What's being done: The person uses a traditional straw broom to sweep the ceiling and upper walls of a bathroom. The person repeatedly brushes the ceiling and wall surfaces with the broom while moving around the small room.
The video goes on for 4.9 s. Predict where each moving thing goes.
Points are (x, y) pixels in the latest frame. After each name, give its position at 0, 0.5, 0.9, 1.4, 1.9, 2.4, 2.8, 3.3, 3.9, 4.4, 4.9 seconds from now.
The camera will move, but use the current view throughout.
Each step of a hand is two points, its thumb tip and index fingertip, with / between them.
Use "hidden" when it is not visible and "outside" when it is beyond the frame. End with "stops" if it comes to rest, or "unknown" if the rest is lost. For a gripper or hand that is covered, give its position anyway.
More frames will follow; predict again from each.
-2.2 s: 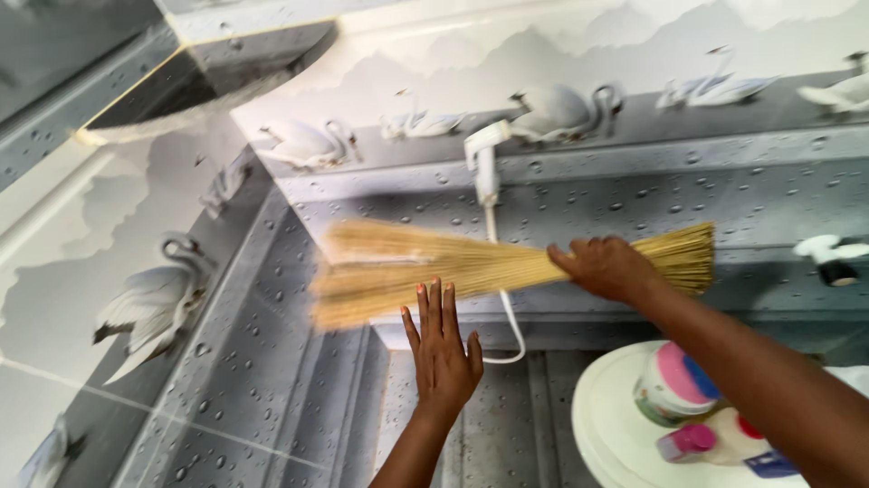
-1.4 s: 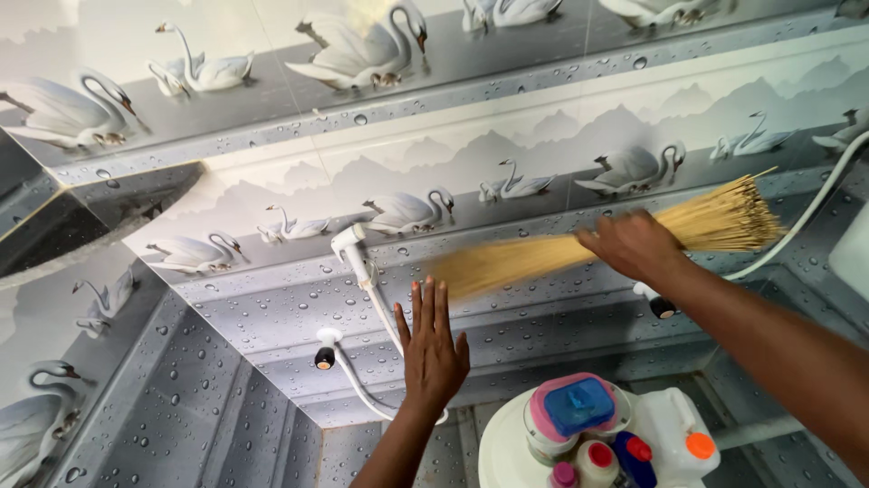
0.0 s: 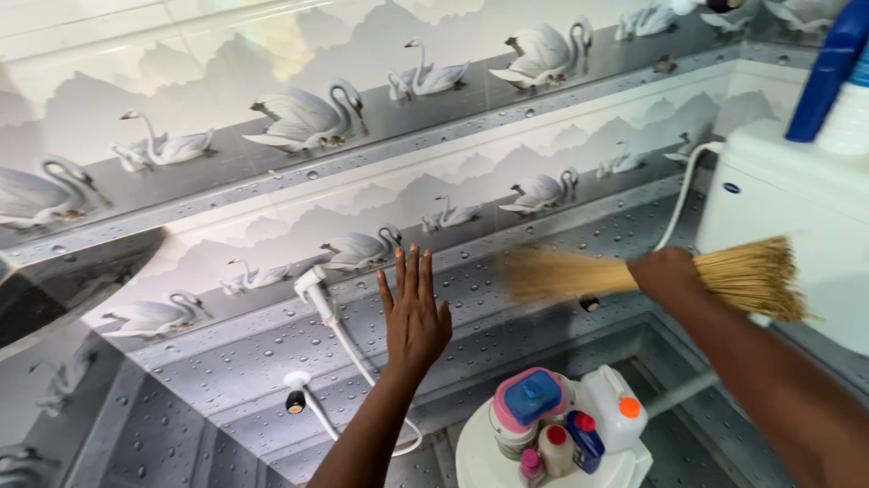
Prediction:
straw broom: (645, 277) (655, 94) (716, 373) (756, 215) (759, 395) (771, 356) (623, 339) (492, 355) (513, 360) (587, 345) (539, 347)
left hand: (443, 304)/(423, 252) (504, 278)/(488, 220) (536, 318)/(527, 264) (577, 309)/(568, 256) (598, 342)/(584, 299) (571, 378)/(545, 350) (570, 399)/(542, 389) (563, 406)/(535, 401) (563, 408)/(534, 403) (560, 413)/(532, 408) (579, 407)/(550, 391)
right hand: (647, 277)/(644, 271) (696, 162)/(727, 118) (718, 367)/(721, 346) (789, 260)/(809, 225) (770, 402)/(764, 380) (758, 359)/(756, 351) (615, 345)/(616, 345) (497, 351)/(490, 346) (511, 363)/(507, 359) (566, 355)/(567, 356) (544, 343)/(536, 336)

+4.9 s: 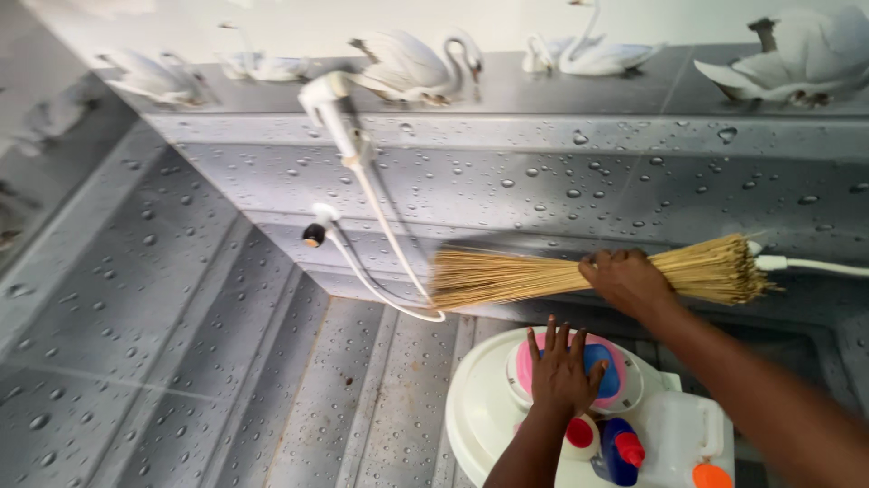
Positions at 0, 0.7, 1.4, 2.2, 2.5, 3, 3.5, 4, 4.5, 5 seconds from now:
straw broom: (595, 274) (457, 232) outside hidden outside hidden hidden hidden hidden hidden
left hand: (604, 361)/(581, 328) (339, 370)/(334, 334) outside unknown
right hand: (604, 271)/(597, 259) (478, 254)/(484, 225) (21, 122)/(108, 109) outside outside unknown

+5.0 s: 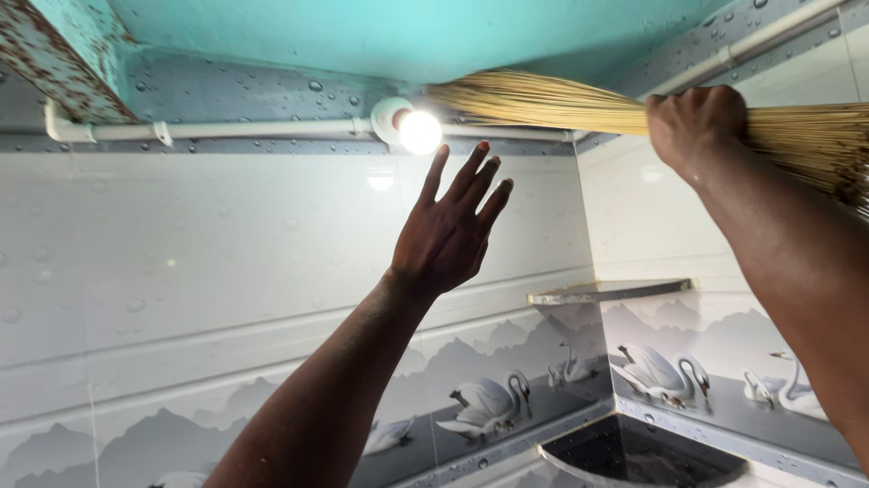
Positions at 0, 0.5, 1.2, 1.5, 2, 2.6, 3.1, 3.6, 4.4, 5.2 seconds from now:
straw broom: (645, 119) (685, 180) (335, 464) (327, 367) outside (389, 386) outside (471, 476) outside outside
left hand: (481, 221)/(505, 180) (489, 272)/(508, 246) (300, 379)/(331, 340) (250, 416)/(274, 361) (202, 486)/(234, 436) outside/(232, 470) outside outside outside outside
right hand: (667, 127)/(684, 111) (680, 211)/(717, 201) outside/(376, 454) (385, 388)/(377, 352) outside (415, 448)/(435, 412) outside outside outside outside

